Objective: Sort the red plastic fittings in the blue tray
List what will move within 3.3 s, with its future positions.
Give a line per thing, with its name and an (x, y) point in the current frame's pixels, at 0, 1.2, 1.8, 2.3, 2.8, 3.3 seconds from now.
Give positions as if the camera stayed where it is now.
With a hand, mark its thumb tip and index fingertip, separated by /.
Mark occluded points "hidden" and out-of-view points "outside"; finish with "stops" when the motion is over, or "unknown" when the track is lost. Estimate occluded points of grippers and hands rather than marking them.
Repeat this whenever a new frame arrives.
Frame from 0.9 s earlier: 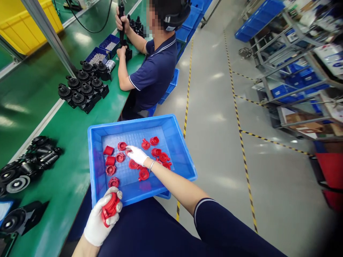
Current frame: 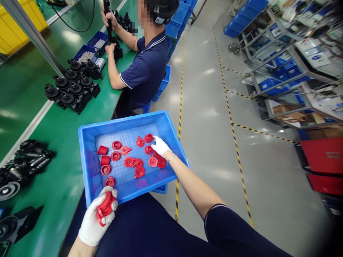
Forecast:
bunch of red plastic fittings: (105, 207) (101, 200) (102, 199) (100, 199) (86, 210) outside
red plastic fitting: hidden hidden hidden (159, 155) (157, 149) (117, 198)
left hand: (108, 197)/(109, 191) (102, 188)/(106, 183) (103, 186)/(107, 181) (100, 186)/(105, 181) (84, 197)/(90, 190) outside
right hand: (151, 145)/(153, 137) (155, 153)/(155, 151) (156, 156)/(158, 151) (156, 155)/(162, 151) (152, 152)/(158, 149) (106, 210)/(113, 195)

